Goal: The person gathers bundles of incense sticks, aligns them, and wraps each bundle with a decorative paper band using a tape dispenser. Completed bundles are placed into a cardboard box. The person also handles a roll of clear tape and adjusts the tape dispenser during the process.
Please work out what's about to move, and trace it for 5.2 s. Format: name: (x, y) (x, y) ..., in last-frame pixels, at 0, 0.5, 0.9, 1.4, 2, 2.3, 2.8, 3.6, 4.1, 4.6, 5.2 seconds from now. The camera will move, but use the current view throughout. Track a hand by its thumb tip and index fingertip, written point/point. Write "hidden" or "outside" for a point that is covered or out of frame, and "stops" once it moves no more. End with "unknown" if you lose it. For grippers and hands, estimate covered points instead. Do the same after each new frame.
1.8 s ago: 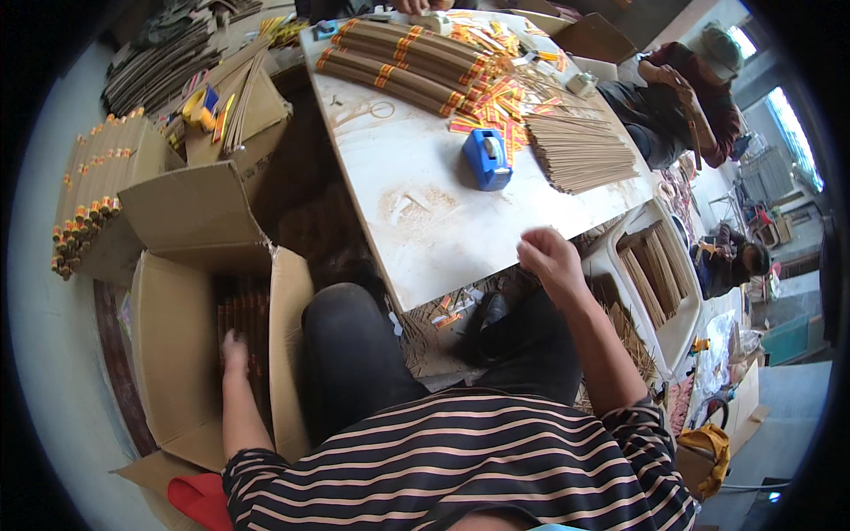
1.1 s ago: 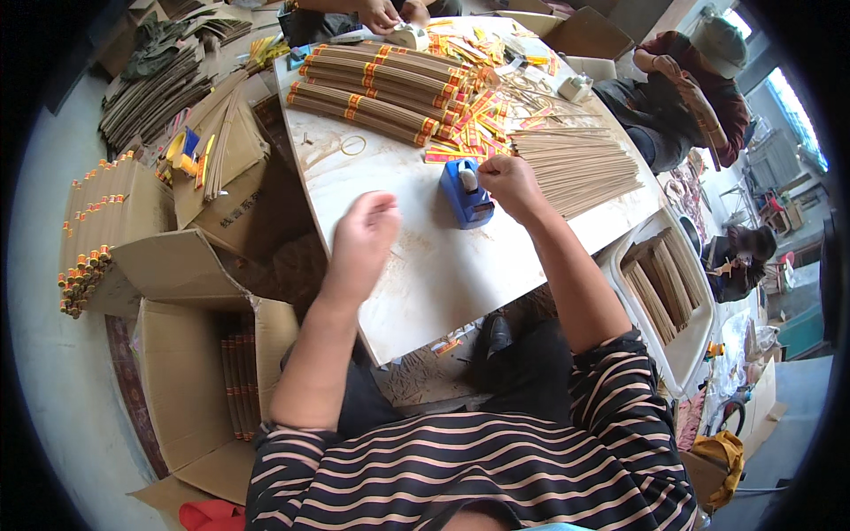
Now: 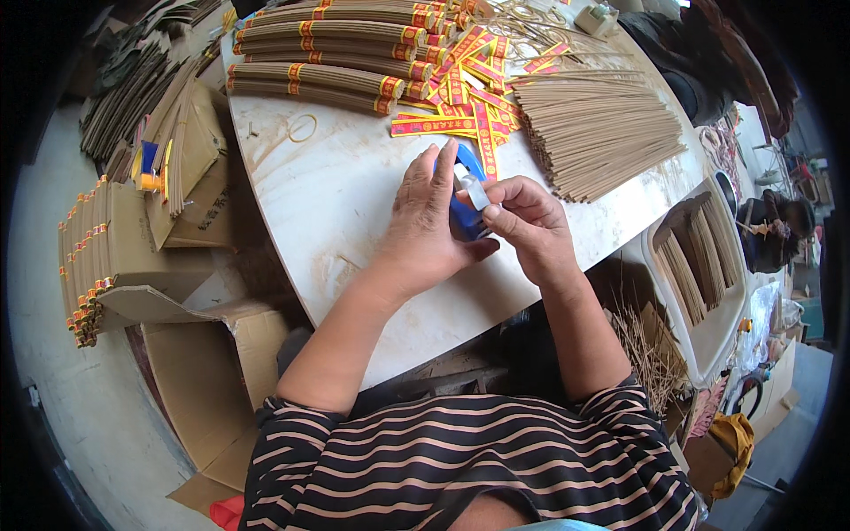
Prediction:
nearly empty tape roll: (462, 177) (462, 178) (462, 178) (463, 177) (541, 207) (555, 212) (523, 251) (538, 232) (564, 248) (578, 326) hidden
small clear plastic spool: hidden hidden hidden hidden (540, 209) (553, 213) (517, 250) (476, 215) (468, 211) (436, 191) (432, 187)
right hand: (490, 210)/(487, 202) (534, 178)/(528, 174) (553, 171)/(552, 163) (545, 180)/(550, 168) (625, 158)/(617, 149) (637, 160)/(629, 148) (608, 156)/(600, 157) (622, 157)/(624, 157) (637, 166)/(642, 168) (589, 322)/(585, 332) (564, 270)/(554, 265)

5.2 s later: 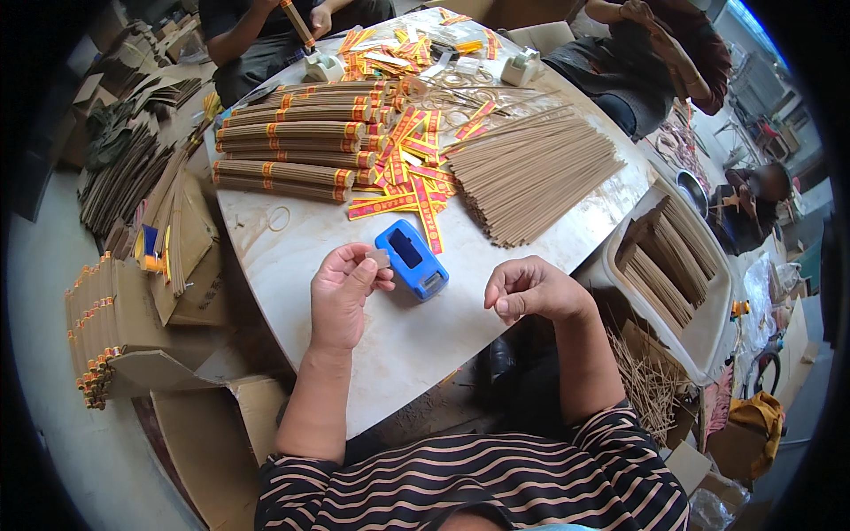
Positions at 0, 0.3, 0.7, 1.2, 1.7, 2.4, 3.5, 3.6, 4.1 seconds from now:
small clear plastic spool: (379, 259) (375, 256) (373, 250) (353, 235) (352, 228) (347, 228) (355, 269) (356, 272) hidden
full roll of clear tape: hidden hidden hidden hidden (426, 122) (428, 104) (406, 238) (405, 239) (385, 271)
left hand: (368, 261)/(368, 247) (370, 259)/(368, 245) (366, 249)/(367, 238) (344, 234)/(346, 224) (342, 227)/(347, 219) (340, 227)/(344, 216) (350, 251)/(359, 242) (353, 252)/(360, 245) (388, 272)/(383, 254)
right hand: (496, 306)/(491, 304) (455, 274)/(454, 257) (463, 231)/(462, 225) (445, 147)/(424, 142) (436, 131)/(422, 117) (432, 99)/(431, 106) (427, 242)/(412, 232) (426, 244)/(411, 233) (411, 276)/(399, 268)

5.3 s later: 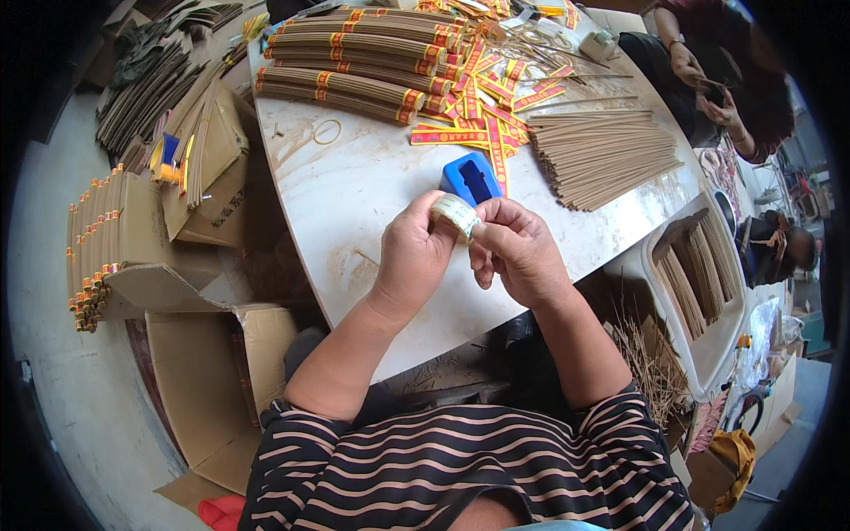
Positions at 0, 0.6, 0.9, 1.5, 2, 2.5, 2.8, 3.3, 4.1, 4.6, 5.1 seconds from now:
right hand: (476, 224)/(470, 224) (471, 230)/(460, 227) (475, 234)/(462, 230) (477, 232)/(468, 234) (475, 231)/(467, 233) (478, 230)/(464, 231) (478, 228)/(465, 230) (480, 227)/(470, 227) (482, 229)/(470, 228) (480, 234)/(470, 232) (484, 240)/(471, 229)

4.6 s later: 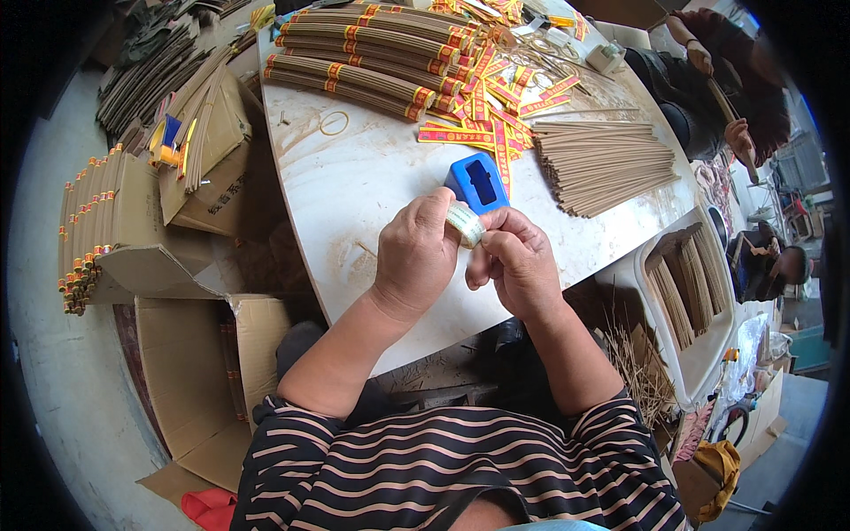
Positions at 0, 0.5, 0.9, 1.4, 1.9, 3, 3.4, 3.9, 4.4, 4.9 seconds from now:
full roll of clear tape: (464, 223) (463, 224) (444, 221) (456, 231) (433, 214) (409, 203) (417, 205) (413, 208) (446, 258) (455, 256)
left hand: (450, 218)/(447, 194) (463, 215)/(450, 196) (441, 198)/(435, 185) (452, 210)/(451, 196) (439, 190)/(429, 191) (425, 177)/(425, 186) (429, 182)/(431, 186) (431, 187)/(432, 182) (479, 256)/(482, 201) (478, 258)/(479, 197)
right hand: (485, 232)/(475, 230) (488, 238)/(476, 227) (474, 231)/(466, 235) (475, 237)/(474, 241) (476, 241)/(472, 247) (468, 243)/(474, 246) (489, 235)/(483, 232) (515, 217)/(489, 223) (486, 231)/(449, 252) (498, 247)/(445, 246)

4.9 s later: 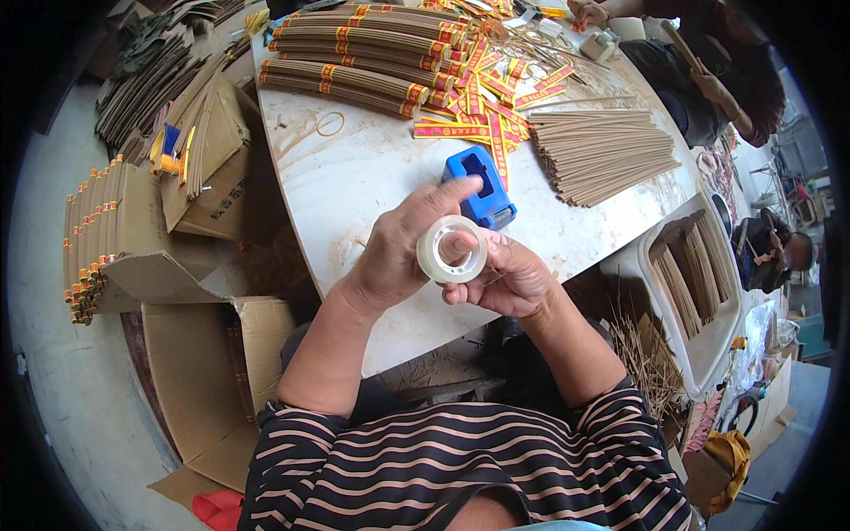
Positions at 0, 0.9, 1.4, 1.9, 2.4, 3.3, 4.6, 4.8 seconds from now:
full roll of clear tape: (452, 250) (461, 254) (471, 265) (467, 262) (454, 225) stops
left hand: (475, 251)/(473, 189) (468, 256)/(464, 190) (472, 270)/(479, 198) (455, 264)/(468, 204) (396, 167)/(418, 156) (435, 193)/(429, 162) (452, 210)/(458, 189) (452, 208)/(456, 191)
right hand: (494, 239)/(442, 240) (502, 247)/(452, 247) (508, 254)/(462, 259) (496, 243)/(472, 252) (476, 229)/(472, 222) (448, 251)/(456, 231) (481, 230)/(473, 225) (481, 229)/(474, 224)

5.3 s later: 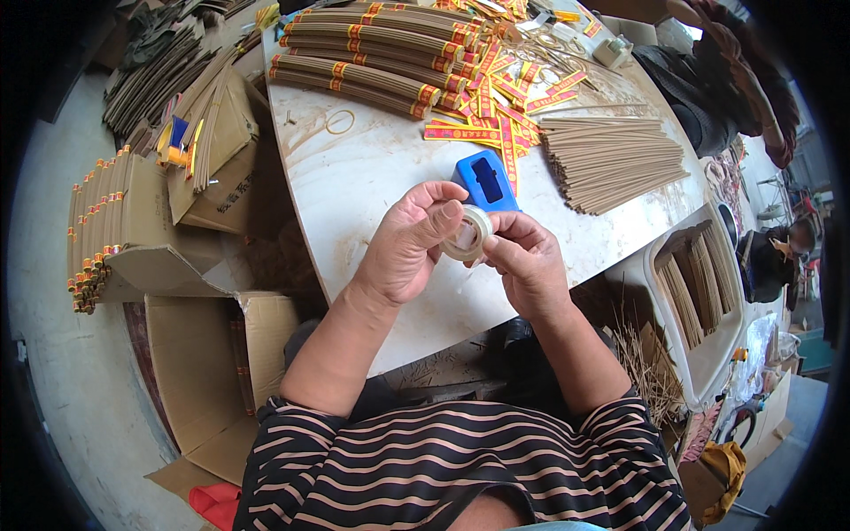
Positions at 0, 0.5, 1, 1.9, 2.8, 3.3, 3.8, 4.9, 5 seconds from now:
small clear plastic spool: (460, 235) (467, 227) (472, 224) (477, 226) (472, 218) (454, 205) (490, 184) (495, 189) (495, 189)
full roll of clear tape: (466, 232) (471, 226) (479, 222) (480, 223) (484, 217) (504, 207) (514, 184) (497, 189) (495, 188)
left hand: (454, 204)/(460, 195) (463, 205)/(462, 194) (475, 227)/(464, 219) (467, 232)/(460, 225) (456, 219)/(461, 217) (440, 207)/(446, 201) (475, 183)/(482, 180) (487, 175)/(479, 159) (486, 175)/(479, 158)
right hand: (485, 238)/(477, 227) (497, 225)/(486, 223) (497, 230)/(492, 218) (492, 236)/(493, 219) (497, 230)/(498, 215) (516, 219)/(518, 203) (521, 198)/(526, 182) (517, 196)/(507, 185) (518, 196)/(505, 187)

